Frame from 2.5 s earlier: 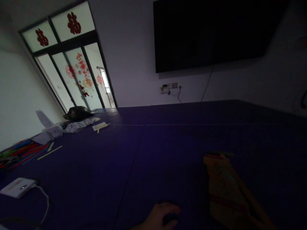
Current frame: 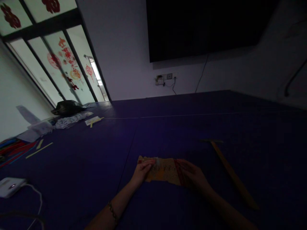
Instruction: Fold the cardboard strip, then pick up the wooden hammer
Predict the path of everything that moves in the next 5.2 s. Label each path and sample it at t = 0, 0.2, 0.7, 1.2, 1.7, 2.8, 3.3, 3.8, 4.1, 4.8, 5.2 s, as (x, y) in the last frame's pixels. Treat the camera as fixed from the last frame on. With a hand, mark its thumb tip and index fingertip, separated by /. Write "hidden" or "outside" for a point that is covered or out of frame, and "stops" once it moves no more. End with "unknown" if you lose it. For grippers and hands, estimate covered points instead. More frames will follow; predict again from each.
bunch of small metal nails: (163, 169) (164, 168) (164, 168) (164, 168) (164, 168) (164, 167) (164, 167) (167, 168) (166, 166) (157, 165) (155, 164)
left hand: (152, 165)/(155, 165) (149, 163)/(153, 163) (152, 168)/(151, 167) (156, 168)/(157, 168) (150, 156)/(153, 160) (160, 164)/(162, 168) (151, 157)/(151, 166) (166, 171)/(165, 172) (163, 165)/(162, 169) (157, 158)/(158, 162) (154, 155)/(155, 157)
right hand: (181, 169)/(178, 162) (180, 168)/(176, 163) (181, 166)/(175, 165) (179, 169)/(173, 167) (178, 168)/(173, 168) (179, 158)/(173, 161) (173, 167)/(170, 168) (172, 167)/(169, 170) (171, 169)/(167, 169) (169, 168)/(166, 169) (176, 157)/(174, 159)

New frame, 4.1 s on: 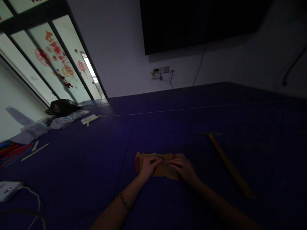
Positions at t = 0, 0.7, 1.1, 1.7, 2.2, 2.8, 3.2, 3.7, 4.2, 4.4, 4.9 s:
bunch of small metal nails: (164, 162) (155, 161) (153, 160) (148, 176) (143, 181) (105, 188) (104, 190) (104, 190) (104, 189) hidden hidden
left hand: (161, 160)/(161, 164) (155, 154)/(156, 158) (152, 151)/(153, 153) (147, 167)/(152, 165) (144, 182)/(145, 178) (114, 183)/(113, 188) (111, 188)/(113, 184) (103, 188)/(110, 185) (102, 190)/(105, 191) (100, 193)/(105, 191) (101, 195)/(109, 190)
right hand: (169, 164)/(166, 164) (167, 163)/(165, 164) (174, 152)/(171, 154) (152, 173)/(149, 173) (156, 210)/(148, 204) (149, 193)/(144, 194) (139, 199)/(136, 197) (124, 189)/(121, 192) (119, 196)/(116, 192) (111, 197)/(108, 195) (112, 191)/(107, 187)

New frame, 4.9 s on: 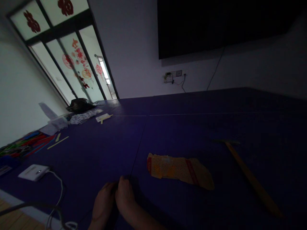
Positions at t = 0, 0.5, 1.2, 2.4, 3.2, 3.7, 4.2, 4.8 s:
brown cardboard strip with red tape: (180, 169) (180, 169) (180, 169) (181, 181) (125, 149) (120, 149) (116, 150) (115, 151)
wooden-handled hammer: (248, 174) (248, 174) (248, 174) (248, 174) (248, 174) (248, 174) (243, 172) (237, 171)
left hand: (113, 189)/(120, 185) (113, 194)/(119, 185) (112, 194)/(117, 185) (155, 190)/(146, 173) (125, 156)/(126, 151) unknown
right hand: (123, 186)/(118, 182) (124, 188)/(119, 184) (122, 186)/(118, 186) (174, 174)/(170, 163) (169, 176)/(171, 177) (204, 175)/(204, 177) unknown

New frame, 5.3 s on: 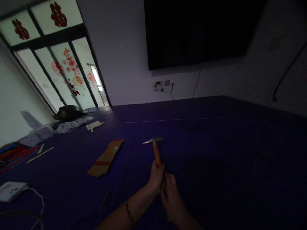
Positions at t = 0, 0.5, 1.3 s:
wooden-handled hammer: (160, 166) (142, 162) (122, 158)
right hand: (162, 186)/(160, 172) (164, 196)/(161, 182) (165, 194)/(163, 182)

